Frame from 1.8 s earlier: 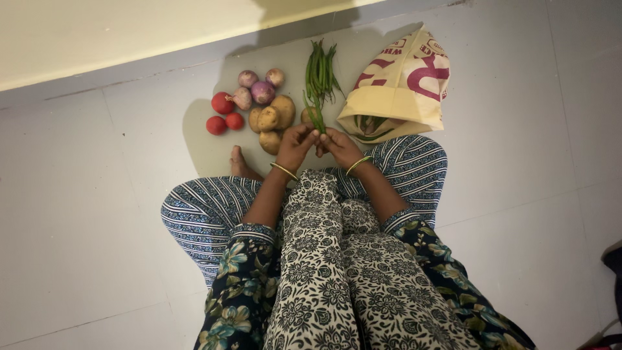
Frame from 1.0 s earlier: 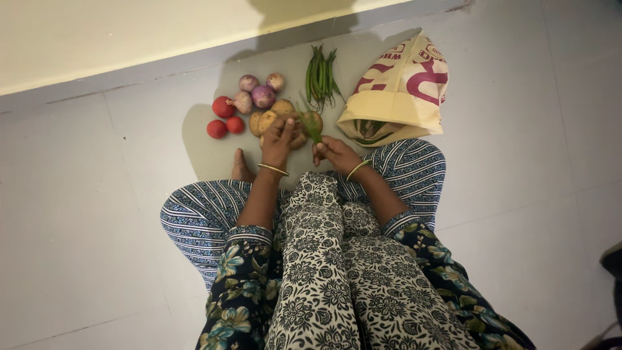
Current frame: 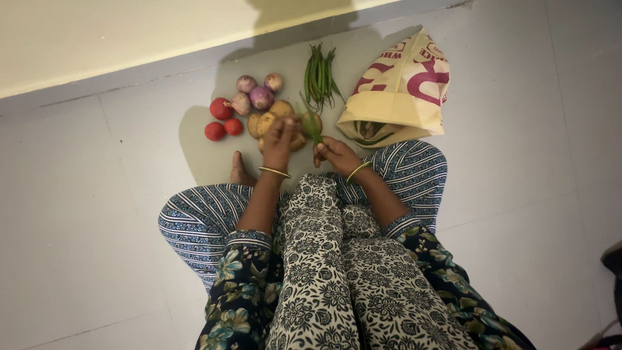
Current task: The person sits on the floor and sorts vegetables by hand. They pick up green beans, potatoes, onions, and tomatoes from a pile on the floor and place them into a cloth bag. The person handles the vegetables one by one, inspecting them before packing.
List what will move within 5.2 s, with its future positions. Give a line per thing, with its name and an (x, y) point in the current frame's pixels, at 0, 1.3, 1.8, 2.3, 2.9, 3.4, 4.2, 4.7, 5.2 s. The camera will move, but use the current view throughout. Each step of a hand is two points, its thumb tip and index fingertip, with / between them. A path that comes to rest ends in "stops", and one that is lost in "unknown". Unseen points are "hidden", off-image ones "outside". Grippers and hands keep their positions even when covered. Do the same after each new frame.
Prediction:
small handful of green beans: (312, 124) (338, 91) (332, 62) (327, 69) hidden hidden hidden hidden hidden
left hand: (289, 122)/(295, 120) (297, 123)/(299, 116) (310, 128)/(309, 120) (309, 127)/(309, 120) (308, 128)/(308, 120) (307, 130)/(306, 123) (308, 132)/(306, 125) (320, 142)/(318, 141) (309, 133)/(307, 125)
right hand: (319, 145)/(317, 155) (338, 114)/(333, 124) (332, 82)/(336, 87) (325, 86)/(334, 92) (347, 149)/(354, 150) (364, 125)/(367, 109) (355, 126)/(361, 112) (323, 156)/(322, 146) (357, 128)/(358, 120)

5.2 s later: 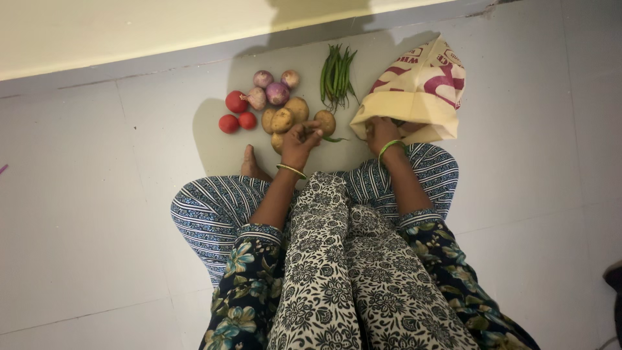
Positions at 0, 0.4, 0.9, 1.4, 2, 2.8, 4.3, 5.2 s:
single green bean: (331, 139) (331, 146) (324, 150) (322, 134) (324, 144) (324, 139) (320, 126) (322, 128)
single green bean: hidden hidden hidden (363, 137) (382, 116) (336, 118) (327, 126) (328, 127)
left hand: (320, 133)/(319, 125) (319, 132)/(318, 124) (313, 126)/(314, 124) (315, 129)/(313, 117) (318, 131)/(315, 117) (319, 128)/(319, 122) (294, 115)/(293, 106) (291, 111)/(302, 104)
right hand: (368, 130)/(369, 123) (362, 134)/(365, 121) (362, 132)/(363, 129) (357, 143)/(356, 132) (390, 107)/(392, 98) (336, 139)/(332, 124) (329, 143)/(326, 151) (330, 142)/(325, 151)

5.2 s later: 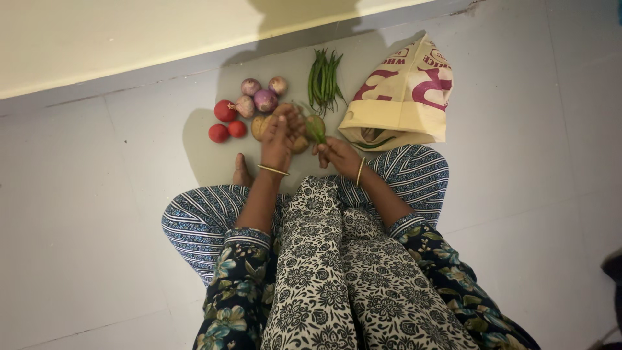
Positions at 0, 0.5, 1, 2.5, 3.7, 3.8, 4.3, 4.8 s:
single green bean: (312, 131) (312, 122) (301, 134) (310, 109) (309, 107) (308, 106) (308, 123) (303, 125)
single green bean: (318, 130) (318, 122) (307, 131) (316, 109) (314, 106) (314, 105) (313, 121) (308, 122)
left hand: (281, 116)/(291, 108) (317, 133)/(331, 131) (279, 114)/(292, 109) (317, 120)/(334, 125) (317, 119)/(327, 121) (309, 111)/(320, 116) (296, 105)/(313, 111) (295, 106)/(316, 111)
right hand: (320, 145)/(316, 154) (321, 146)/(319, 155) (315, 153)/(316, 162) (321, 137)/(317, 146) (317, 137)/(311, 138) (315, 139)/(310, 142) (312, 140)/(310, 147) (309, 147)/(308, 152)

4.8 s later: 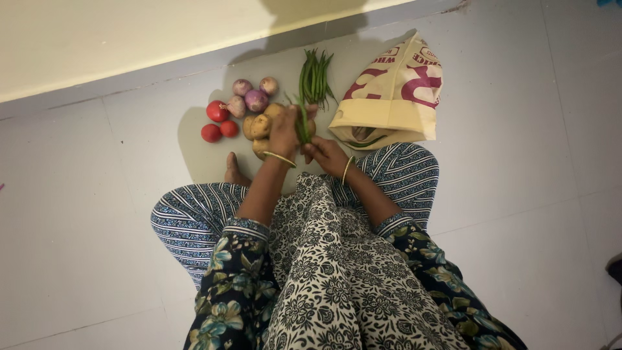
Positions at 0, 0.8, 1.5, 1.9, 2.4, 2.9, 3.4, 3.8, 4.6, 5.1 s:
single green bean: (300, 125) (301, 117) (307, 122) (303, 109) (303, 121) (306, 109) (301, 122) (294, 125) (303, 111) (300, 124)
single green bean: (305, 122) (308, 116) (311, 119) (311, 108) (309, 119) (313, 107) (306, 121) (299, 123) (310, 111) (305, 122)
left hand: (292, 106)/(313, 112) (314, 130)/(323, 129) (300, 105)/(301, 100) (310, 124)/(324, 126) (291, 95)/(306, 98) (316, 124)/(327, 126) (294, 106)/(314, 111) (280, 102)/(291, 104) (307, 127)/(318, 127) (293, 115)/(303, 115)
right hand: (306, 148)/(305, 152) (310, 146)/(305, 146) (310, 140)/(305, 146) (313, 138)/(308, 144) (312, 142)/(308, 151) (315, 137)/(309, 143) (309, 143)/(308, 153) (307, 146)/(308, 157) (314, 140)/(311, 145) (310, 145)/(309, 153)

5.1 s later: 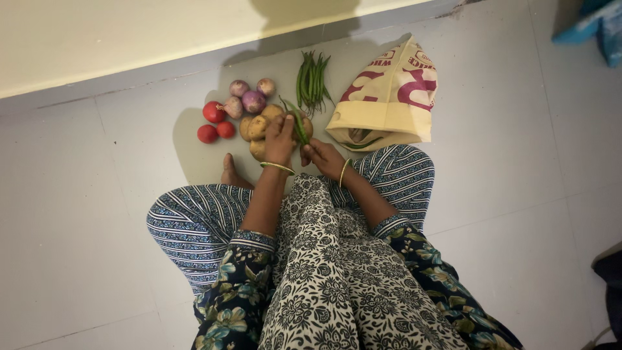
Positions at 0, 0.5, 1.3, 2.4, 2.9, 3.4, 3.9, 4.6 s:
single green bean: (296, 125) (294, 115) (317, 84) hidden hidden hidden hidden hidden
single green bean: (301, 123) (303, 115) (322, 83) hidden hidden hidden hidden hidden
large bunch of green beans: (311, 81) (311, 81) (311, 81) (315, 71) (316, 69) (320, 64) (351, 70) (369, 82)
left hand: (290, 116)/(300, 116) (306, 128)/(316, 130) (289, 122)/(289, 117) (311, 80)/(298, 80) (310, 81)/(314, 85) (319, 83)/(315, 75) (335, 131)/(336, 121) (333, 95)/(341, 77)
right hand: (305, 146)/(305, 154) (308, 145)/(305, 144) (318, 105)/(324, 109) (314, 81)/(324, 66) (309, 85)/(320, 71) (314, 84)/(322, 61) (345, 92)/(346, 69) (371, 96)/(380, 71)

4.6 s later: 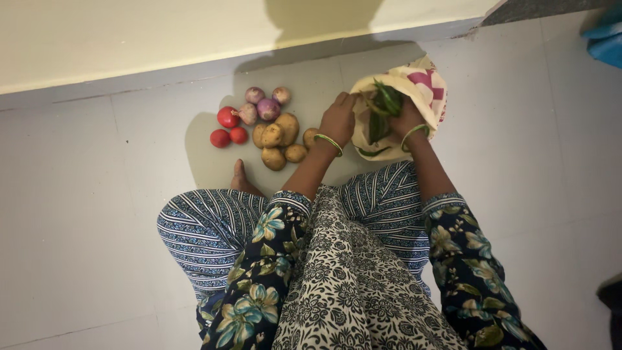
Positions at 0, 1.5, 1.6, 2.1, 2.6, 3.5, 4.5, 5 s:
cream cloth bag with magenta print: (400, 109) (391, 110) (391, 110) (391, 110) (391, 110) (387, 95) (384, 102) (382, 104)
large bunch of green beans: (385, 103) (373, 128) stops
round brown potato: (313, 139) (313, 139) (313, 139) (310, 145) (316, 160) hidden hidden hidden
pale yellow potato: (271, 135) (271, 135) (270, 136) (267, 141) (268, 144) (364, 96) (364, 111) (364, 111)
large oval potato: (287, 128) (287, 128) (287, 128) (287, 128) (287, 128) (287, 128) (287, 128) (329, 132)
left hand: (349, 114)/(358, 97) (296, 124)/(299, 99) (288, 124)/(288, 105) (295, 151)/(296, 139) (302, 154)/(288, 138) (371, 103)/(362, 85) (303, 135)/(269, 122) (336, 141)/(332, 137)
right hand: (385, 116)/(394, 93) (355, 138)/(353, 130) (341, 149)/(336, 142) (314, 152)/(306, 140) (320, 172)/(315, 147) (394, 104)/(400, 82) (391, 121)/(394, 97) (389, 126)/(395, 112)

